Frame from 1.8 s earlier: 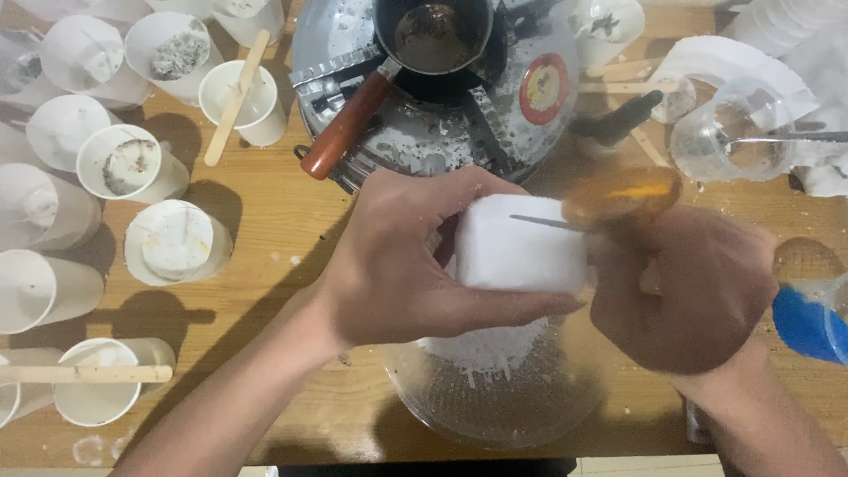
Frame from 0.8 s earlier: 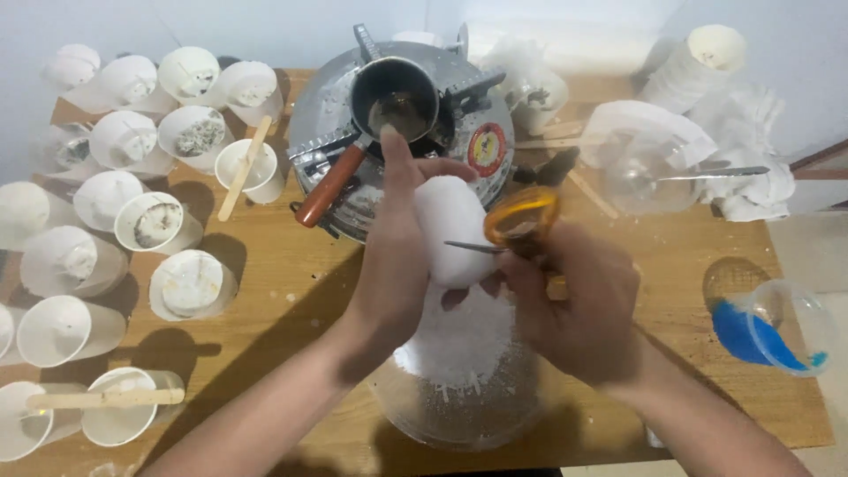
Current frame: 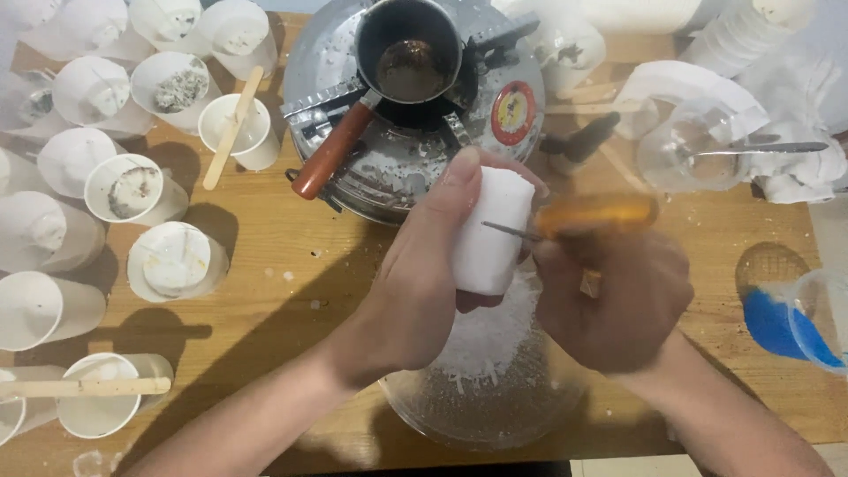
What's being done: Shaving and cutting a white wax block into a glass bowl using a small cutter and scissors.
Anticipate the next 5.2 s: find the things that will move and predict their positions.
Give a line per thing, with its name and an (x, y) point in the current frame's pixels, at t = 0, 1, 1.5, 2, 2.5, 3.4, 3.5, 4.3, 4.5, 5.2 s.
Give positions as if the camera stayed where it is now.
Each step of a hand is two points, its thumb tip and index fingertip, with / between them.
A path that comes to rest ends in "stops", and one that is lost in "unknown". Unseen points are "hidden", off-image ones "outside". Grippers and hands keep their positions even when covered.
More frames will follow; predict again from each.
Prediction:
white wax block: (492, 231) (502, 238) (505, 239) (506, 239) (506, 241) (508, 243) (507, 243) (506, 239) stops
orange-handled scissors: (578, 229) (612, 204) (606, 210) (617, 207) (618, 208) (626, 210) (624, 210) (608, 229) stops
left hand: (469, 167)/(531, 196) (482, 174)/(533, 202) (491, 181)/(531, 224) (489, 179)/(538, 221) (492, 179)/(544, 221) (492, 182)/(552, 224) (495, 181)/(549, 224) (489, 172)/(542, 229) (489, 173)/(536, 233) (487, 179)/(538, 221)
right hand: (553, 244)/(572, 232) (578, 216)/(603, 214) (576, 218)/(591, 211) (586, 218)/(604, 207) (581, 220)/(608, 218) (583, 219)/(611, 222) (589, 220)/(596, 219) (571, 236)/(591, 236) (570, 240)/(581, 238) (575, 226)/(581, 235)

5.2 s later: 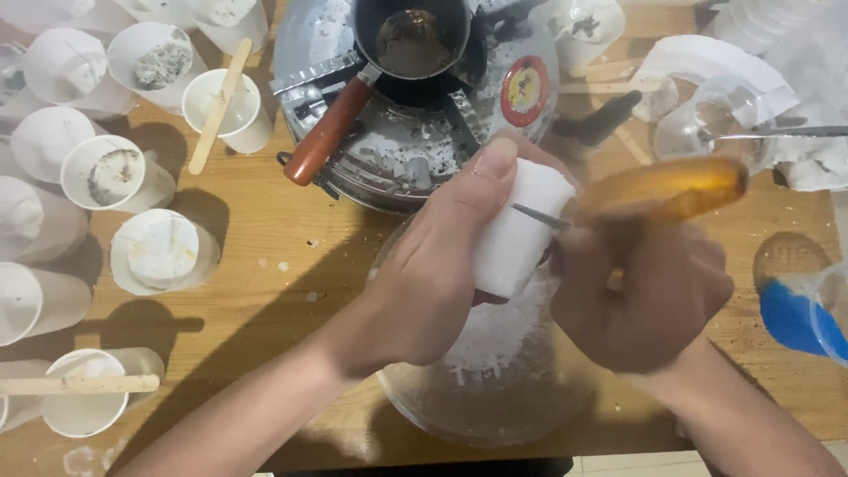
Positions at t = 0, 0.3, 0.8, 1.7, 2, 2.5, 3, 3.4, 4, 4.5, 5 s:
orange-handled scissors: (625, 215) (616, 224) (608, 236) (642, 227) (645, 217) (638, 213) (627, 219) (621, 226) (611, 233) (606, 238) (599, 246)
left hand: (506, 163)/(560, 211) (502, 163)/(560, 206) (495, 153)/(566, 188) (505, 163)/(558, 193) (512, 155)/(568, 182) (514, 174)/(565, 205) (507, 154)/(560, 208) (504, 168)/(559, 201) (497, 146)/(548, 210) (496, 144)/(553, 203) (504, 169)/(546, 211)
right hand: (594, 215)/(600, 224) (580, 227)/(603, 273) (572, 241)/(586, 258) (588, 234)/(613, 276) (599, 219)/(594, 250) (603, 223)/(637, 198) (606, 224)/(610, 229) (591, 227)/(607, 239) (586, 230)/(603, 250) (574, 239)/(612, 286) (573, 247)/(603, 281)

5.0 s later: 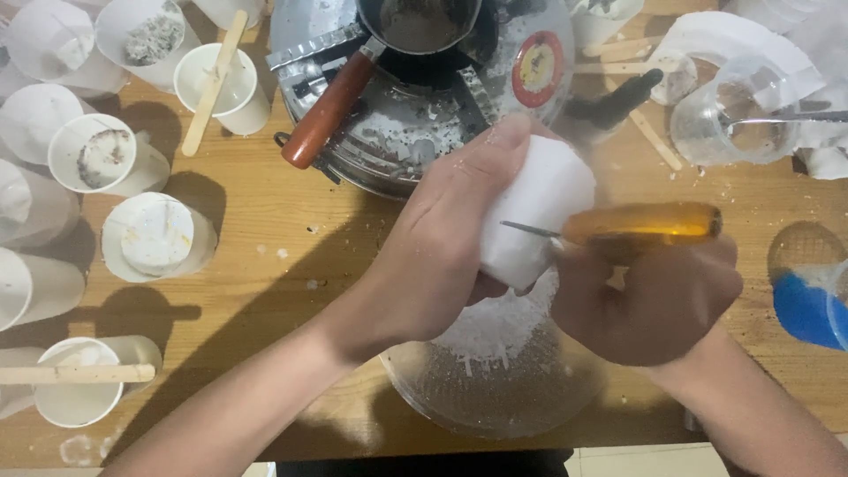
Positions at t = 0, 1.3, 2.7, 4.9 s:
white wax block: (534, 213) (541, 217) (519, 192) (622, 287)
orange-handled scissors: (612, 233) (664, 186) (710, 152) (641, 329)
left hand: (522, 147)/(564, 195) (531, 128)/(589, 180) (495, 107)/(559, 141) (670, 337)/(612, 210)
right hand: (586, 234)/(615, 271) (622, 203)/(645, 184) (689, 225)/(663, 214) (581, 295)/(587, 345)

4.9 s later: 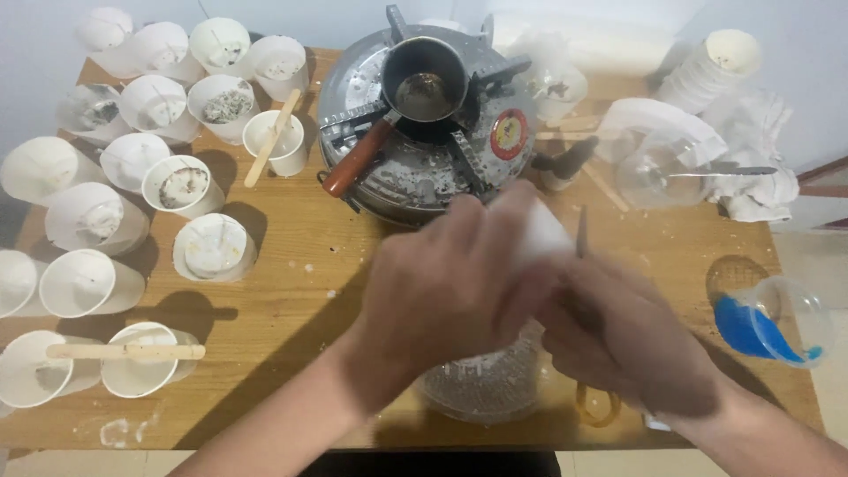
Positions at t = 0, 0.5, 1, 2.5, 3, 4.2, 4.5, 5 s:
white wax block: (537, 241) (550, 284) (510, 255) (519, 257) (526, 260) (489, 215) (481, 215) (481, 228)
orange-handled scissors: (587, 318) (623, 207) (626, 238) (618, 218) (550, 206) (590, 198) (556, 232) (572, 224)
left hand: (558, 261)/(532, 202) (559, 303)/(557, 227) (496, 224)/(498, 166) (518, 246)/(512, 242) (505, 250)/(507, 249) (486, 155)/(499, 198) (477, 162)/(509, 190) (479, 171)/(493, 208)
right hand: (543, 295)/(547, 332) (579, 228)/(581, 243) (580, 250)/(592, 252) (529, 239)/(582, 219) (482, 298)/(546, 231) (551, 210)/(580, 203) (528, 240)/(540, 233) (541, 233)/(566, 259)

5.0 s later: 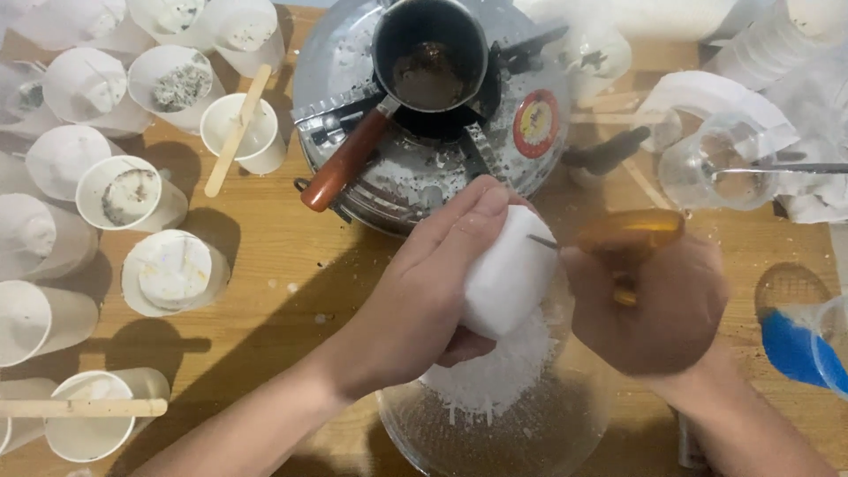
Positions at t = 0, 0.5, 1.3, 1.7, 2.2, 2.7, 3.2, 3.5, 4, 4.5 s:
white wax block: (507, 272) (500, 268) (500, 273) (498, 277) (495, 282) (490, 289) (487, 291) (486, 292) (483, 295) (480, 304)
orange-handled scissors: (612, 241) (604, 245) (608, 262) (602, 274) (591, 298) (604, 282) (601, 297) (596, 300) (599, 311) (598, 334)
left hand: (506, 195)/(523, 243) (497, 198)/(508, 196) (502, 203)/(519, 249) (506, 208)/(522, 256) (507, 219)/(519, 269) (506, 221)/(505, 275) (502, 229)/(504, 274) (502, 231)/(510, 275) (493, 242)/(508, 285) (500, 249)/(516, 293)
right hand: (573, 252)/(601, 282) (572, 250)/(609, 295) (564, 252)/(597, 274) (571, 248)/(575, 262) (559, 276)/(555, 281) (561, 261)/(578, 267) (554, 277)/(557, 289) (554, 281)/(549, 294) (544, 301)/(541, 296) (538, 309)/(566, 274)

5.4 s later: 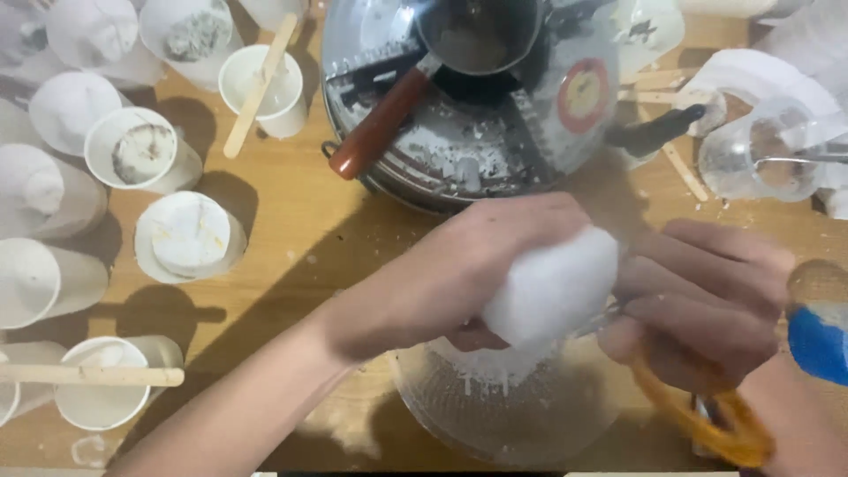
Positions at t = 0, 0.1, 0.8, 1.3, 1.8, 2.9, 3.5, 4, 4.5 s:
white wax block: (553, 284) (558, 264) (542, 241) (535, 212) (504, 215) (517, 291) (524, 272) stops
orange-handled scissors: (676, 375) (702, 360) (644, 288) (644, 334) (614, 399) (648, 274) (625, 257) (614, 268) (635, 253)
left hand: (575, 217)/(582, 259) (568, 196)/(602, 221) (555, 158)/(606, 208) (523, 116)/(570, 163) (520, 144)/(543, 233) (549, 227)/(550, 303) (517, 209)/(548, 272) (502, 200)/(533, 229) (510, 195)/(541, 199)
right hand: (618, 304)/(667, 323) (640, 281)/(670, 311) (598, 253)/(651, 308) (599, 293)/(639, 323) (568, 383)/(659, 386) (602, 276)/(613, 262) (595, 252)/(608, 245) (597, 250)/(608, 252) (606, 247)/(624, 252)

